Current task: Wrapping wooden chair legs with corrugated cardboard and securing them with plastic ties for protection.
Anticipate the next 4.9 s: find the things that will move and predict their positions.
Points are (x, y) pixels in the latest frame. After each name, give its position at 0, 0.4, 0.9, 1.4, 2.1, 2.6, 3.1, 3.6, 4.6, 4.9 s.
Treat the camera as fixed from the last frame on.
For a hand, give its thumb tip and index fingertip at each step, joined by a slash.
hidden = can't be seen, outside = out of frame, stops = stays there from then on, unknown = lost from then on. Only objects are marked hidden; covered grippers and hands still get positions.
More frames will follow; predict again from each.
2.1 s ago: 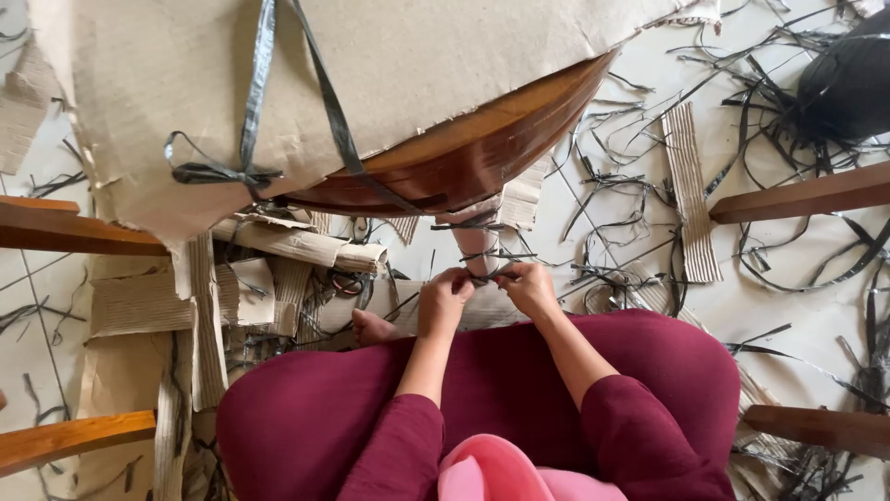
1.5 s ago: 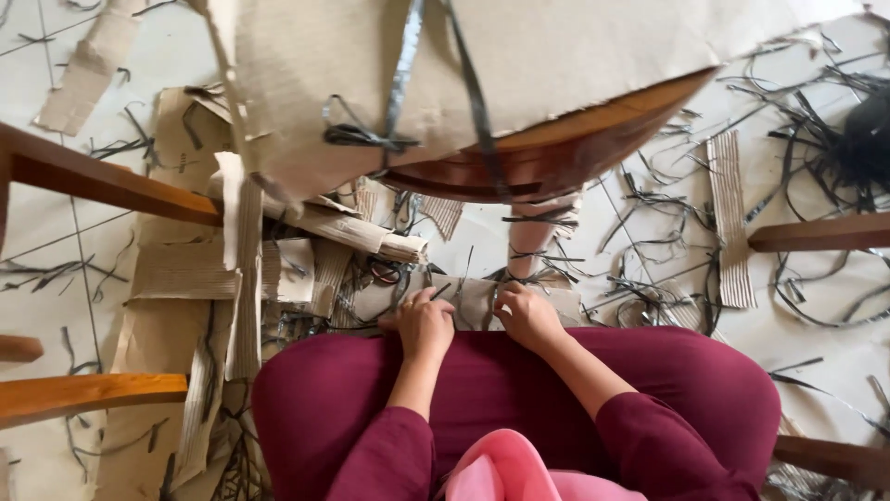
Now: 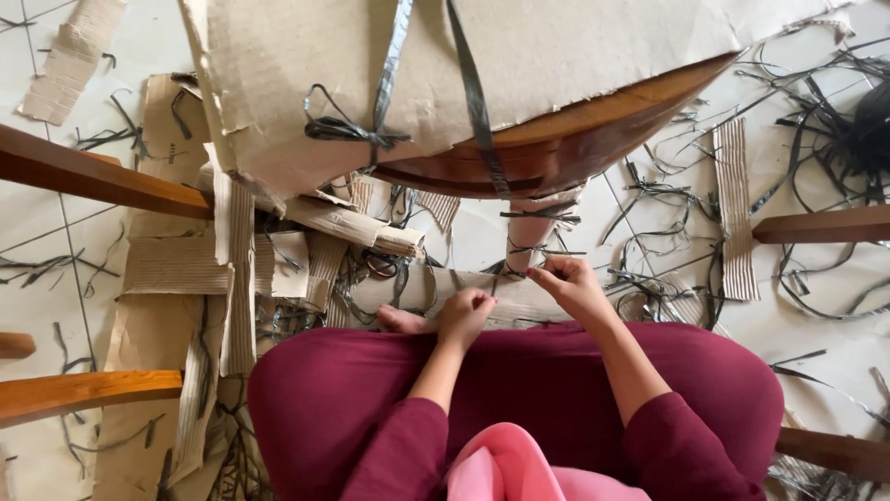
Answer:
wooden chair with cardboard-wrapped seat and legs: (459, 97) (459, 97) (459, 97) (459, 97) (459, 97) (459, 97) (459, 97) (459, 97) outside outside
black plastic tie: (498, 285) (491, 297) (487, 293) (401, 301) (439, 293) (517, 316) (592, 309) (554, 292) (492, 209) (521, 206)
left hand: (497, 301)/(492, 304) (492, 281)/(490, 285) (495, 293)/(490, 293) (391, 325)/(393, 307) (410, 313)/(404, 295) (509, 355)/(507, 317) (584, 403)/(597, 392) (537, 314)/(544, 282) (525, 197)/(486, 167) (548, 198)/(513, 164)
right hand: (531, 274)/(545, 291) (490, 313)/(487, 310) (492, 300)/(488, 305) (428, 309)/(406, 290) (467, 308)/(474, 303) (526, 319)/(523, 316) (594, 317)/(581, 323) (582, 271)/(587, 240) (502, 206)/(507, 184) (515, 207)/(530, 178)

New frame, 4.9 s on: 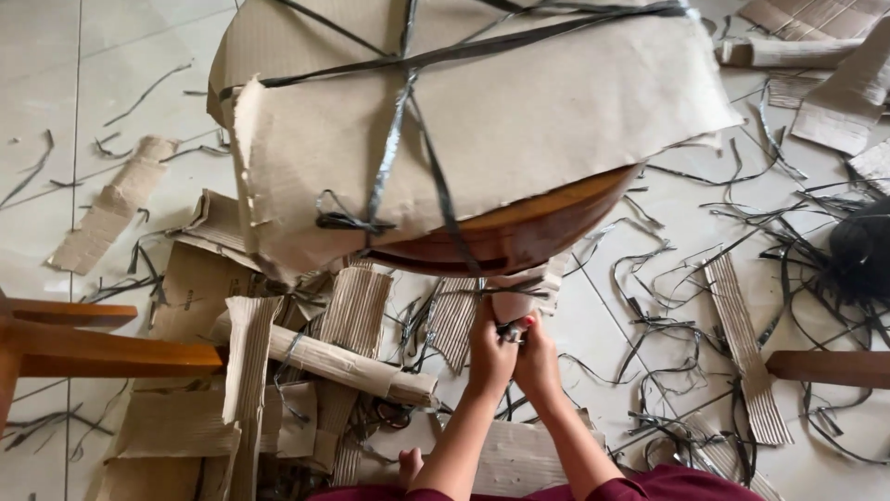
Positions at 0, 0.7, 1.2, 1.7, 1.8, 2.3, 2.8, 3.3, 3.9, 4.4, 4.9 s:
wooden chair with cardboard-wrapped seat and legs: (466, 146) (566, 155) stops
bunch of corrugated cardboard strips: (292, 362) (292, 362) (292, 362) (292, 362) (290, 359) (330, 357) (362, 350) (321, 387) (329, 397) (341, 391) (514, 390)
black plastic tie: (512, 331) (608, 317) hidden hidden hidden hidden (476, 441) (479, 458) (493, 467) (524, 436) hidden
left hand: (535, 323)/(501, 294) (611, 329)/(592, 281) (481, 476)/(453, 388) (439, 465)/(442, 468) (444, 470)/(445, 470) (443, 459)/(445, 459) (461, 464)/(462, 462) (467, 478)/(466, 499) (475, 496)/(479, 493) (518, 459)/(520, 471) (487, 454)/(512, 454)
right hand: (508, 331)/(518, 305) (592, 323)/(603, 305) (475, 401)/(451, 405) (422, 354)/(419, 348) (373, 362)/(377, 362) (384, 366)/(392, 352) (445, 340)/(440, 321) (384, 415)/(364, 365) (381, 402)/(378, 383) (386, 423)/(399, 377) (531, 409)/(521, 389)

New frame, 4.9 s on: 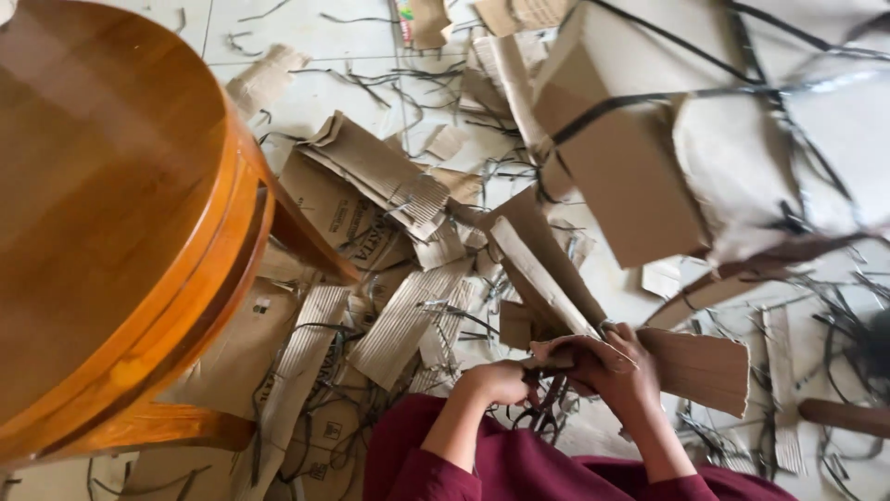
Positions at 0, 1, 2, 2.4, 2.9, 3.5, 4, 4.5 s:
wooden chair with cardboard-wrapped seat and legs: (723, 146) (723, 146) (723, 146) (723, 146) (723, 146) (723, 146) (723, 146) (603, 163)
wooden chair with cardboard-covered seat: (851, 419) (851, 419) (851, 419) (851, 419) (842, 497) outside outside outside
bunch of corrugated cardboard strips: (584, 334) (575, 358) (536, 389) stops
left hand: (519, 391)/(537, 400) (522, 422)/(516, 398) (606, 478)/(616, 421) (717, 492)/(743, 483) outside (792, 492)/(774, 438) (671, 413)/(654, 369) (633, 341)/(619, 313)
right hand: (578, 362)/(573, 344) (574, 407)/(605, 383) outside outside (685, 498)/outside (764, 455)/(756, 436) (671, 396)/(740, 426) (707, 402)/(755, 430)

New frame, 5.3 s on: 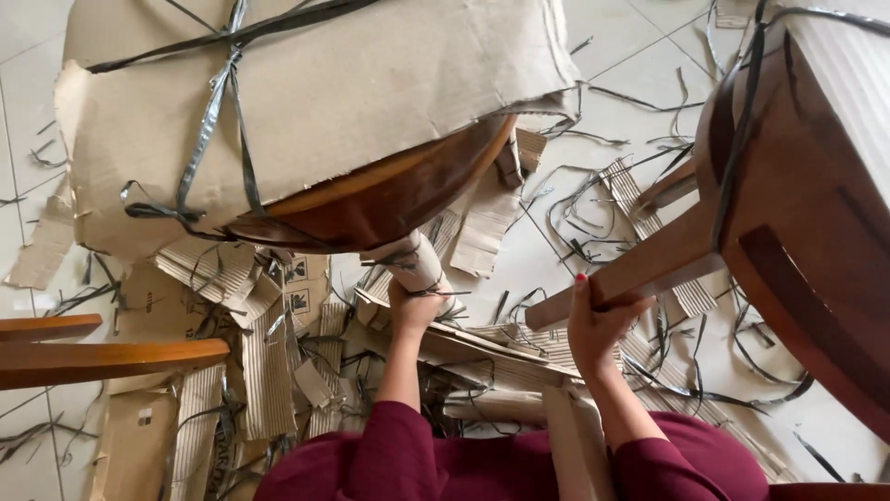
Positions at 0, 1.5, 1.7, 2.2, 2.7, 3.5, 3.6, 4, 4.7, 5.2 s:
wooden chair with cardboard-wrapped seat and legs: (320, 132) (338, 154) (322, 151) (325, 171) (325, 171) (325, 171) (325, 171) (336, 108) (290, 83) (262, 80)
wooden chair with cardboard-covered seat: (800, 209) (737, 262) (770, 240) (770, 240) (770, 240) (770, 220) (783, 205) (750, 177) (744, 157) (725, 174)
curled cardboard sleeve: (577, 445) (577, 445) (577, 445) (577, 445) outside outside stops
left hand: (447, 292)/(429, 267) (446, 284)/(403, 260) (448, 295)/(409, 275) (484, 393)/(504, 370) outside/(583, 497) (496, 438)/(523, 415) (477, 415)/(486, 382) (463, 260)/(398, 234) (424, 251)/(394, 228) (355, 228)/(315, 204)
right hand: (579, 281)/(652, 283) (514, 269)/(563, 238) (494, 330)/(503, 298) (562, 375)/(540, 369) (624, 446)/(626, 421) (616, 373)/(653, 358) (616, 368)/(652, 351) (630, 360)/(659, 351) (648, 365)/(679, 343) (633, 372)/(682, 338)

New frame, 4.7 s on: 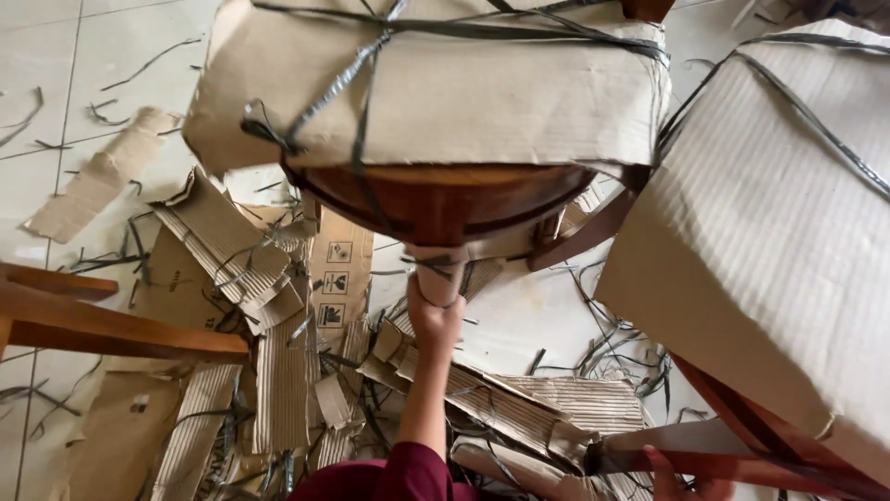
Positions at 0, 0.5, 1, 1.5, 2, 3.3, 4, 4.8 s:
wooden chair with cardboard-wrapped seat and legs: (431, 125) (396, 117) (359, 144) stops
wooden chair with cardboard-covered seat: (765, 271) (751, 281) (745, 255) (760, 300) (797, 343) stops
curled cardboard sleeve: outside outside outside outside outside outside (574, 469) outside
left hand: (457, 295)/(435, 267) (395, 260)/(367, 230) (428, 342)/(381, 298) (476, 428)/(509, 403) outside/(546, 471) (476, 498)/(495, 489) (526, 441)/(542, 411) (555, 498)/(540, 488)
right hand: (650, 454)/(683, 437) (636, 457)/(687, 432) (626, 404)/(657, 408) (614, 406)/(640, 400) (606, 499)/(601, 481) (525, 434)/(529, 412) (546, 466)/(552, 445) (595, 464)/(585, 448)

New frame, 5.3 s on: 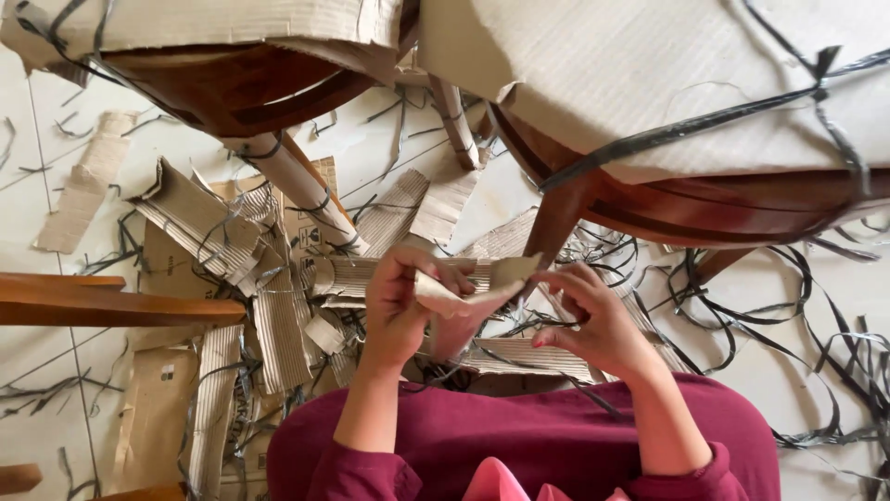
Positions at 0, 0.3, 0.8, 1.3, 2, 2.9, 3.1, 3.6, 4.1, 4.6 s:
curled cardboard sleeve: (466, 299) (576, 321) (577, 274) (557, 262) (553, 255) (546, 264) (545, 271) (548, 268) (545, 263) (535, 299)
left hand: (433, 292)/(433, 273) (513, 297)/(521, 260) (515, 332)/(506, 297) (540, 298)/(527, 253) (529, 301)/(531, 287) (519, 318)/(520, 304) (509, 273)/(499, 249) (503, 245)/(515, 227) (504, 251)/(489, 209) (503, 255)/(499, 267)
right hand: (527, 342)/(532, 277) (561, 331)/(556, 319) (578, 302)/(596, 291) (565, 278)/(574, 275) (599, 326)/(589, 309) (679, 319)/(675, 317) (650, 265)/(651, 252) (583, 272)/(585, 276) (588, 253)/(587, 275) (607, 259)/(611, 279)

